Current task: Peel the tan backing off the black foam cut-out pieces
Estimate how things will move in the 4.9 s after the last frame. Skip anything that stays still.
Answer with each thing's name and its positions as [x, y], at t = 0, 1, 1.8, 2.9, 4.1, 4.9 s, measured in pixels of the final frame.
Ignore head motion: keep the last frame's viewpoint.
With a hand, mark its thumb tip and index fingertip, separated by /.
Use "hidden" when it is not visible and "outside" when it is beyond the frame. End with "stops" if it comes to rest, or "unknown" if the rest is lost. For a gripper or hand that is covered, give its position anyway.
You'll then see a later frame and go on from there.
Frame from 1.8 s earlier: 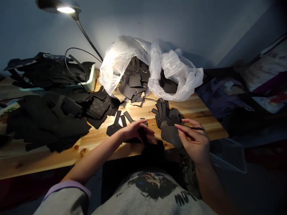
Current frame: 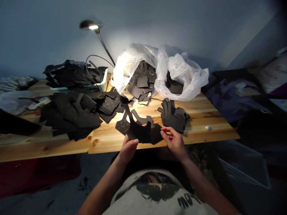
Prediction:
black foam cut-out piece: [144, 133] [159, 134] [153, 134] [153, 136] [149, 136] [152, 135]
left hand: [139, 138]/[144, 127] [147, 139]/[147, 130] [145, 136]/[147, 133] [145, 137]/[147, 133] [145, 137]/[146, 133] [146, 140]/[146, 134]
right hand: [161, 132]/[161, 129] [170, 134]/[173, 129] [161, 136]/[159, 134] [160, 139]/[157, 134] [154, 131]/[149, 130] [141, 121]/[140, 120]

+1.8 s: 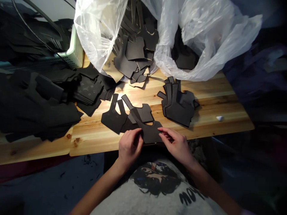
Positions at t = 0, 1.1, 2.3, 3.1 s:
right hand: [161, 134]/[158, 130] [159, 136]/[156, 129] [151, 127]/[144, 125] [134, 113]/[133, 112]

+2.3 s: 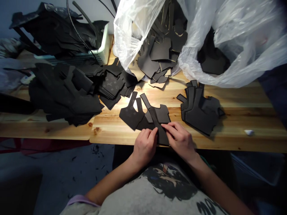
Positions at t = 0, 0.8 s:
right hand: [168, 128]/[161, 125] [152, 112]/[151, 110]

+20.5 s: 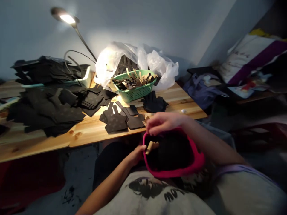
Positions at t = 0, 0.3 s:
right hand: [147, 133]/[147, 133] [157, 152]/[151, 145]

